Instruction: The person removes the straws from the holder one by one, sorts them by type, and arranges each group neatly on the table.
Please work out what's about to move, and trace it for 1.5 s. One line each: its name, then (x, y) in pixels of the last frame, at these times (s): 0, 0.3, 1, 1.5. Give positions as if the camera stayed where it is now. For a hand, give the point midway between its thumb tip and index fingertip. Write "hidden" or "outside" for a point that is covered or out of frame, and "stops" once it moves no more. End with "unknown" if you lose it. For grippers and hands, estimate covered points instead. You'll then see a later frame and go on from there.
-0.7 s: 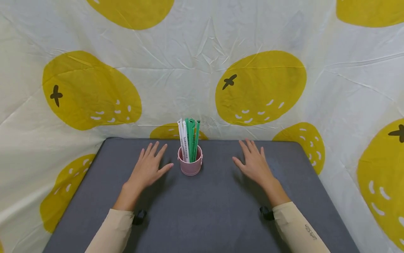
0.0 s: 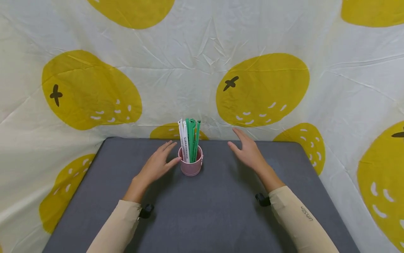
right hand: (235, 136) (230, 132) (211, 133) (202, 132)

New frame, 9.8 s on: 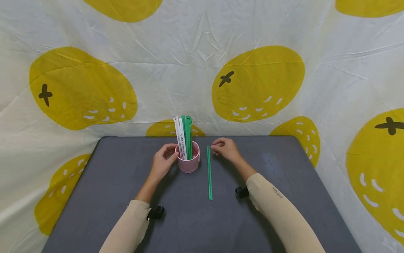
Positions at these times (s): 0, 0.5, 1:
right hand: (216, 147) (212, 137) (204, 132)

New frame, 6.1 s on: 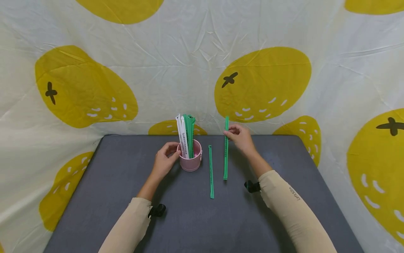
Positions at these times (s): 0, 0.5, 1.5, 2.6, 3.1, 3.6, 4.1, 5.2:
green wrapped straw: (226, 148) (225, 158) (219, 169) (218, 173) stops
right hand: (229, 131) (227, 141) (223, 153) (221, 157) (221, 158) (222, 158) (221, 148) (209, 132)

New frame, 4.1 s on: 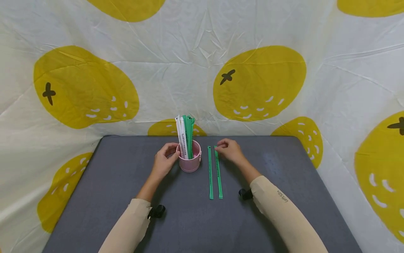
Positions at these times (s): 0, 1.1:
right hand: (220, 147) (208, 131)

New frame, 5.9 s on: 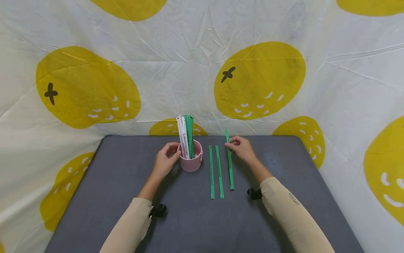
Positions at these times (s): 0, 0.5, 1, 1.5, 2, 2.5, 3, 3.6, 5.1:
green wrapped straw: (230, 161) (228, 167) (228, 169) stops
right hand: (231, 144) (231, 150) (230, 152) (230, 154) (229, 155) (229, 155) (229, 156) (231, 150) (199, 129)

